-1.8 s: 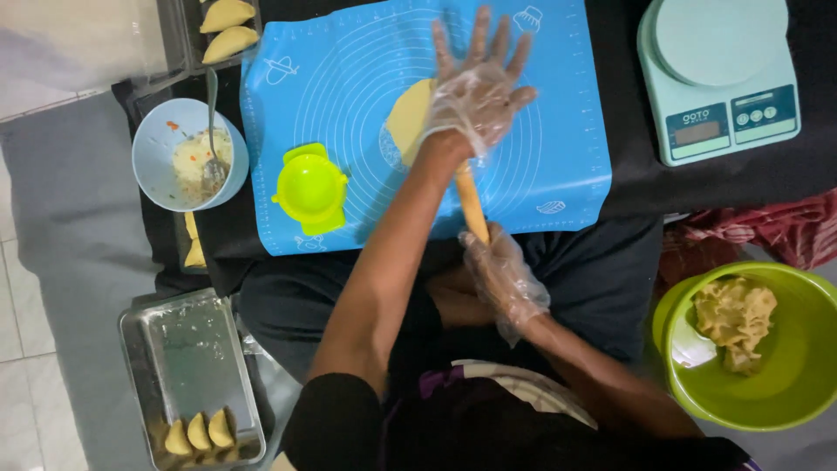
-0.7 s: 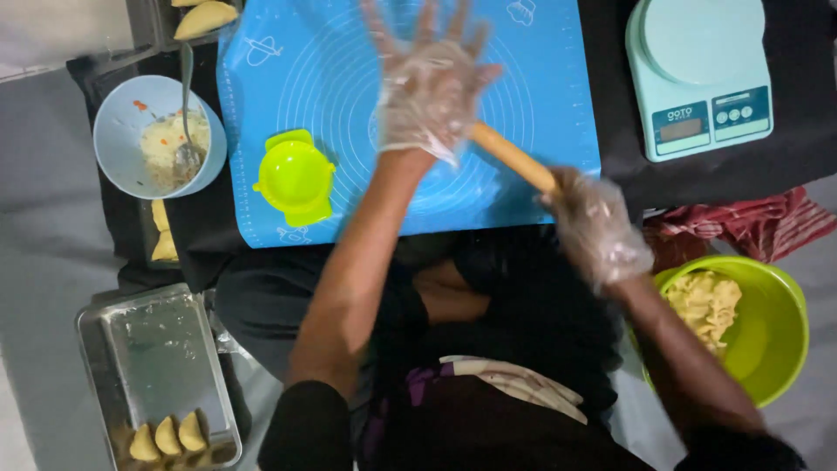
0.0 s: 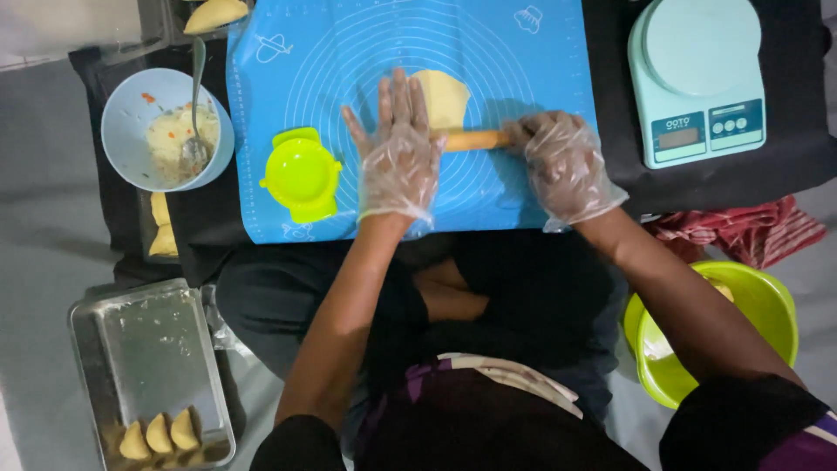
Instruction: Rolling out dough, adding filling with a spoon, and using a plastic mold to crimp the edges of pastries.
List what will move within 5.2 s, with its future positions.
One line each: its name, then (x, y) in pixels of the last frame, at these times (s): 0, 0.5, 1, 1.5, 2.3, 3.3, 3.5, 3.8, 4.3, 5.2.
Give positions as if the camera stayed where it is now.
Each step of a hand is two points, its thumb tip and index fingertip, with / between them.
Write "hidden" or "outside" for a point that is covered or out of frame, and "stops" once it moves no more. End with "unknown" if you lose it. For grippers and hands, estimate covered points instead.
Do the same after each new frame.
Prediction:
wooden rolling pin: (473, 140) (471, 117) (475, 77) (476, 42) (457, 44) (505, 66) (509, 73) (510, 94) (475, 51) (538, 37)
left hand: (444, 133)/(412, 80) (447, 127)/(413, 79) (438, 33)/outside (406, 20)/outside (382, 5)/outside (452, 127)/(427, 82) (463, 143)/(438, 98) (471, 164)/(446, 119) (431, 127)/(412, 80) (398, 92)/(388, 65)
right hand: (506, 138)/(518, 136) (503, 106)/(516, 113) (478, 74)/(448, 40) (484, 44)/(463, 36) (409, 35)/(437, 53) (495, 77)/(477, 64) (502, 84)/(481, 70) (516, 102)/(500, 87) (481, 54)/(462, 39) (540, 41)/(539, 29)

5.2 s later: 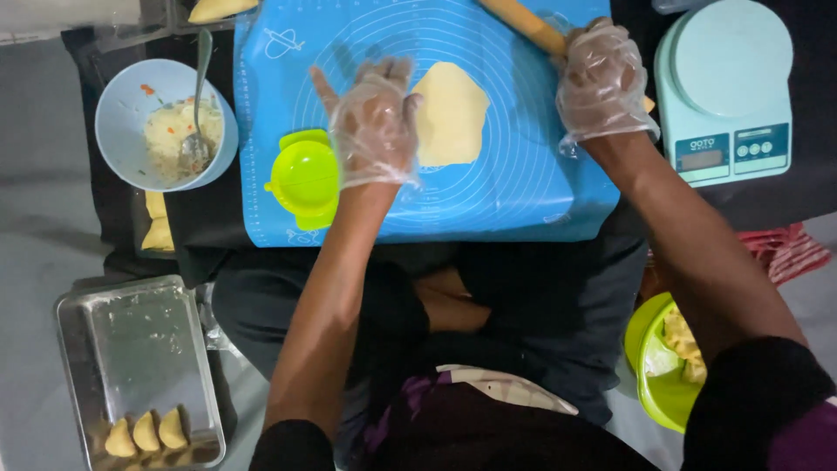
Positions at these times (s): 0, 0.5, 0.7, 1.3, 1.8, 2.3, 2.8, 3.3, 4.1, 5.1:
wooden rolling pin: (562, 48) (535, 46) stops
flat dough wrapper: (447, 114) (436, 110) (433, 109) (424, 114) (418, 138) (252, 225) (225, 220) (222, 208) (265, 182) (208, 228)
left hand: (414, 96)/(406, 67) (414, 86)/(414, 61) (417, 81)/(415, 55) (434, 95)/(432, 69) (426, 108)/(426, 105) (290, 190)/(289, 172) (243, 183)/(245, 173) (237, 161)/(244, 150) (252, 139)/(252, 130) (268, 178)/(264, 161)
right hand: (564, 52)/(565, 40) (471, 53)/(471, 47) (468, 60)/(469, 55) (448, 65)/(451, 65) (451, 104)/(455, 91) (338, 164)/(332, 156) (286, 163)/(281, 155) (281, 143)/(280, 135) (302, 126)/(295, 120) (257, 173)/(264, 168)

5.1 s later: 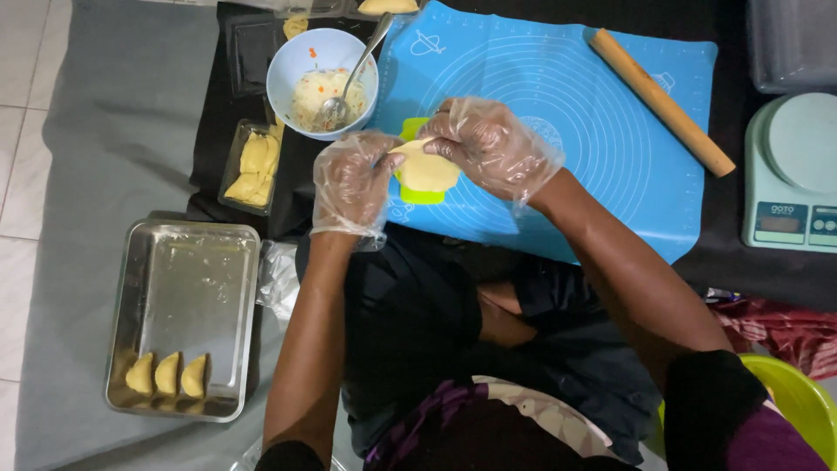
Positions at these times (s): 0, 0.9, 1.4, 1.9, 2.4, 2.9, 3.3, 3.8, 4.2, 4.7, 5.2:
left hand: (407, 158)/(406, 143) (402, 144)/(400, 137) (399, 135)/(398, 130) (401, 137)/(398, 137) (394, 135)/(393, 140) (418, 161)/(412, 122) (428, 172)/(408, 124) (405, 171)/(398, 128) (421, 196)/(412, 120) (408, 184)/(402, 125) (392, 163)/(373, 135)
right hand: (424, 145)/(429, 142) (427, 126)/(430, 121) (423, 119)/(424, 115) (426, 119)/(427, 113) (433, 114)/(433, 111) (435, 136)/(425, 105) (446, 153)/(437, 121) (431, 191)/(436, 131) (422, 201)/(412, 117) (428, 195)/(408, 114) (425, 190)/(407, 112)

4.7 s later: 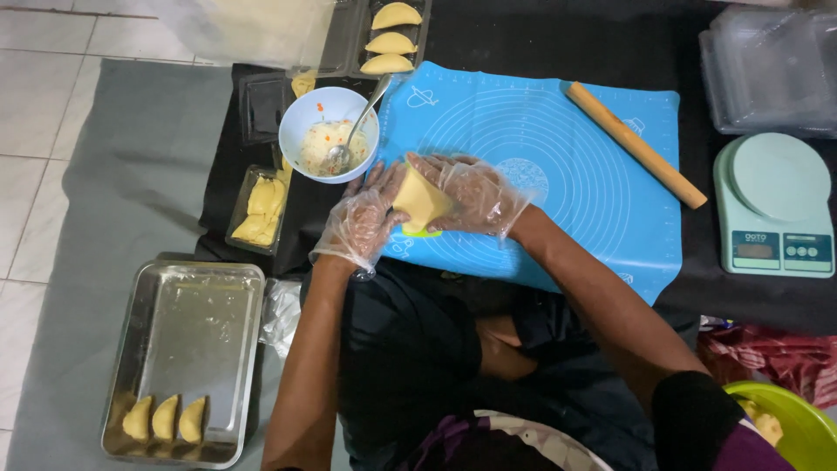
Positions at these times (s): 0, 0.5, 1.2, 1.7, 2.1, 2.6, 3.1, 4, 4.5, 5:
flat dough wrapper: (420, 200) (415, 199) (418, 202) (419, 198) (395, 216) (365, 236) (361, 236) (370, 239) (364, 231) (370, 235)
lime green pastry mold: (420, 203) (415, 201) (418, 205) (418, 203) (395, 216) (364, 236) (360, 235) (370, 237) stops
metal spoon: (356, 126) (356, 126) (356, 126) (356, 126) (356, 126) (351, 141) (360, 128) (359, 152) (358, 131) (360, 155)
left hand: (409, 221)/(404, 167) (394, 202)/(376, 177) (396, 201)/(385, 186) (401, 186)/(402, 192) (357, 207)/(367, 203) (325, 231)/(344, 223) (324, 225)/(314, 201) (337, 220)/(321, 190) (329, 211)/(314, 188) (333, 212)/(319, 189)
right hand: (429, 230)/(409, 158) (425, 226)/(409, 156) (410, 229)/(412, 181) (418, 235)/(408, 159) (395, 197)/(394, 116) (355, 110)/(352, 100) (375, 118)/(368, 113) (369, 147)/(373, 139) (381, 143)/(378, 137) (379, 145)/(377, 145)

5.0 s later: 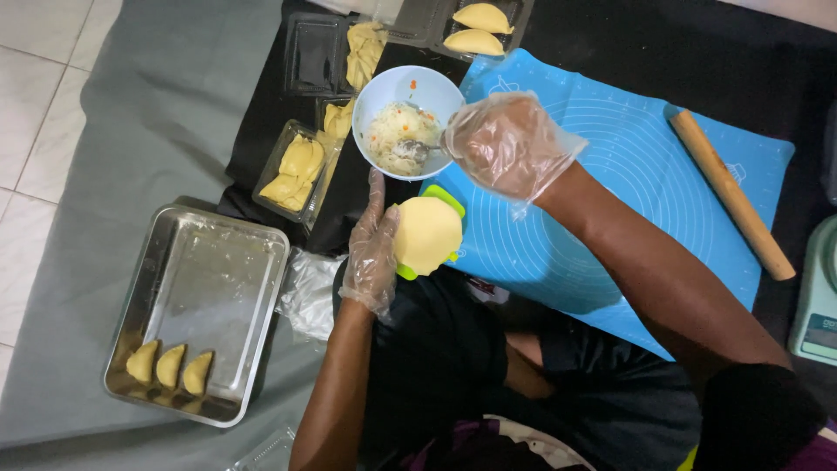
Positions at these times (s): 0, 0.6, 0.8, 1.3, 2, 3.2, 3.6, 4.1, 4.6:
flat dough wrapper: (426, 234) (429, 235) (429, 236) (427, 237) (425, 228) (427, 234) (440, 249) (505, 272) (522, 285)
lime green pastry mold: (426, 233) (429, 233) (429, 235) (427, 236) (425, 231) (427, 234) (440, 248) (503, 269) (523, 279)
metal spoon: (439, 148) (436, 153) (438, 150) (440, 133) (468, 161) (469, 145) (434, 129) (449, 123) (449, 123)
spoonful of white filling: hidden hidden (394, 167) (394, 145) (420, 176) (425, 235) (438, 252) (502, 273) hidden
left hand: (393, 204)/(378, 170) (394, 202)/(373, 169) (395, 206)/(376, 173) (397, 218)/(381, 193) (387, 214)/(403, 200) (385, 220)/(400, 205) (397, 236)/(415, 219) (467, 251)/(481, 234) (486, 240)/(500, 231)
right hand: (460, 138)/(457, 136) (465, 151)/(458, 138) (463, 150)/(460, 138) (452, 131)/(459, 126) (489, 165)/(492, 158) (476, 151)/(492, 165) (454, 121)/(453, 101) (531, 230)/(528, 225) (554, 290)/(552, 275)

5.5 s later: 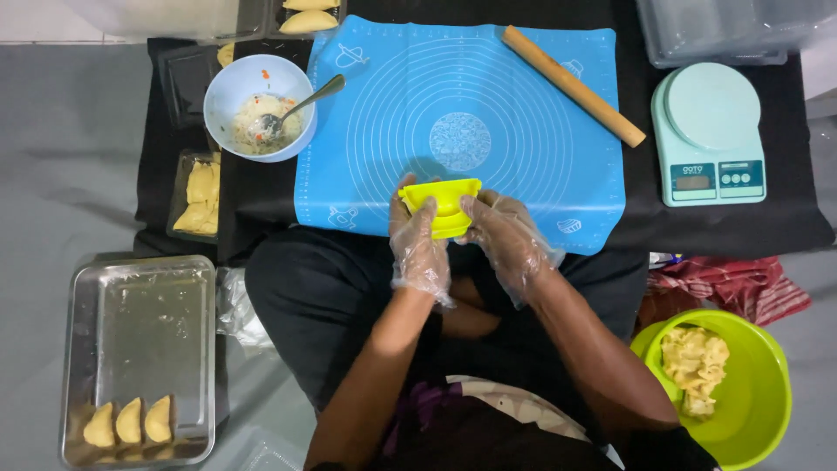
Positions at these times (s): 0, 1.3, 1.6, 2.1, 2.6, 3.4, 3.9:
lime green pastry mold: (441, 208) (459, 149) (464, 148) (456, 150) (452, 147) (452, 136) (453, 138)
left hand: (439, 195)/(413, 175) (476, 139)/(458, 133) (482, 123)/(465, 122) (460, 127)/(451, 130) (443, 119)/(441, 130) stops
right hand: (463, 194)/(458, 196) (464, 107)/(474, 125) (477, 108)/(484, 108) (452, 114)/(467, 108) (458, 107)/(463, 102) (465, 107)/(471, 106) (441, 82)/(445, 106)

